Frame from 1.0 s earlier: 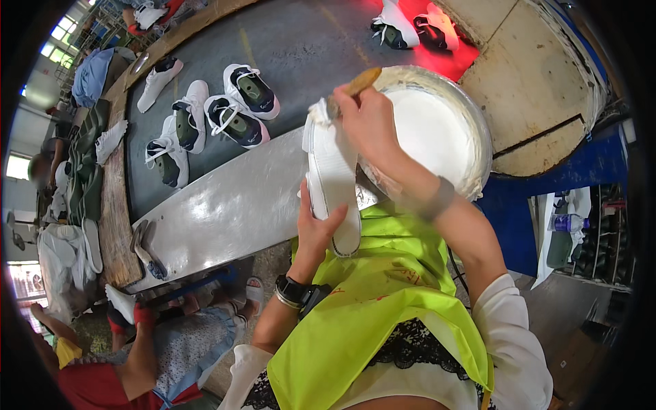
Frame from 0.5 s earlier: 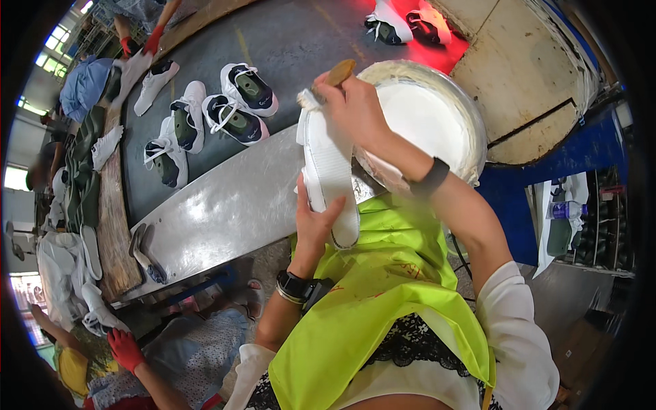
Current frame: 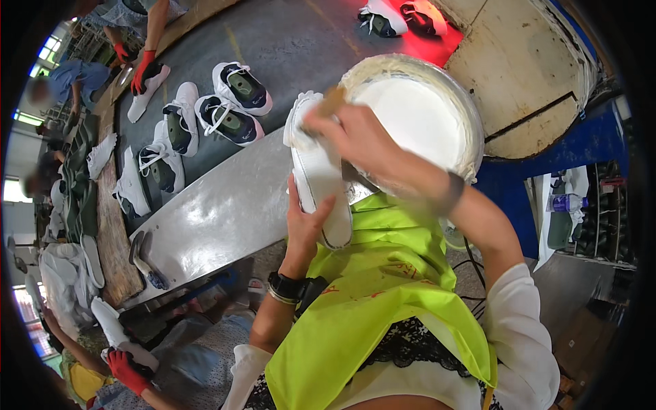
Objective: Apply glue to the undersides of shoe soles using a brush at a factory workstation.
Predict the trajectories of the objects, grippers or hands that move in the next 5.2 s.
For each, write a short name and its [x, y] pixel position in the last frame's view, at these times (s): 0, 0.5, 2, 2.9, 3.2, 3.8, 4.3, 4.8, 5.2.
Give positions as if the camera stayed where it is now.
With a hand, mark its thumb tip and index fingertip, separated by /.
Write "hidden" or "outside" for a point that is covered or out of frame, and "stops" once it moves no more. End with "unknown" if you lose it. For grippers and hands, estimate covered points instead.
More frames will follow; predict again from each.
wooden-handled glue brush: [319, 114] [357, 119] [436, 108] [442, 143] [454, 157] [456, 181] [396, 116] [376, 99] [353, 121]
white and green sneaker: [319, 171] [309, 175] [368, 11] stops
white and green sneaker: [242, 88] [242, 88] [258, 93] [258, 188] [253, 188] [248, 161] [253, 184] [320, 176] [324, 181]
left hand: [333, 196]/[306, 171] [320, 206]/[301, 177] [272, 66]/[247, 81] [255, 216]/[213, 191] [256, 216]/[223, 172] [245, 175]/[278, 148] [261, 229]/[244, 195] [324, 210]/[298, 177] [331, 218]/[296, 183]
right hand: [313, 124]/[312, 122] [352, 118]/[356, 122] [438, 103]/[428, 104] [445, 142]/[430, 136] [461, 157]/[446, 151] [459, 178]/[446, 171] [393, 118]/[399, 119] [374, 94]/[370, 93] [349, 110]/[343, 114]

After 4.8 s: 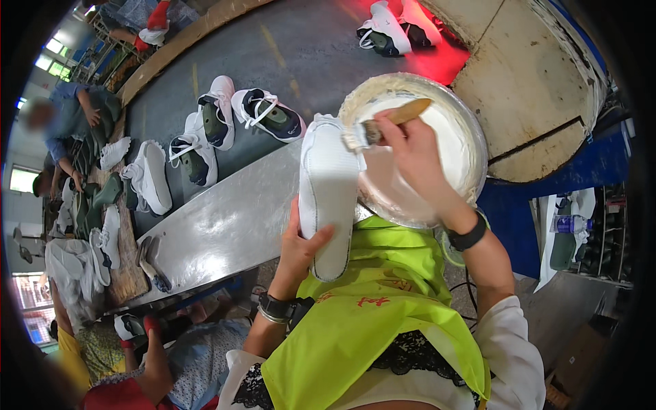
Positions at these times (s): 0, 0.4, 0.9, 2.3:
wooden-handled glue brush: [384, 124] [361, 146] [384, 176] [352, 205]
white and green sneaker: [329, 195] [333, 200] [321, 206] [306, 197]
left hand: [332, 227]/[309, 194] [338, 235]/[307, 200] [328, 241]/[306, 207] [322, 243]/[275, 206]
right hand: [383, 120]/[379, 118] [358, 136]/[353, 138] [380, 173]/[381, 173] [350, 201]/[332, 199]

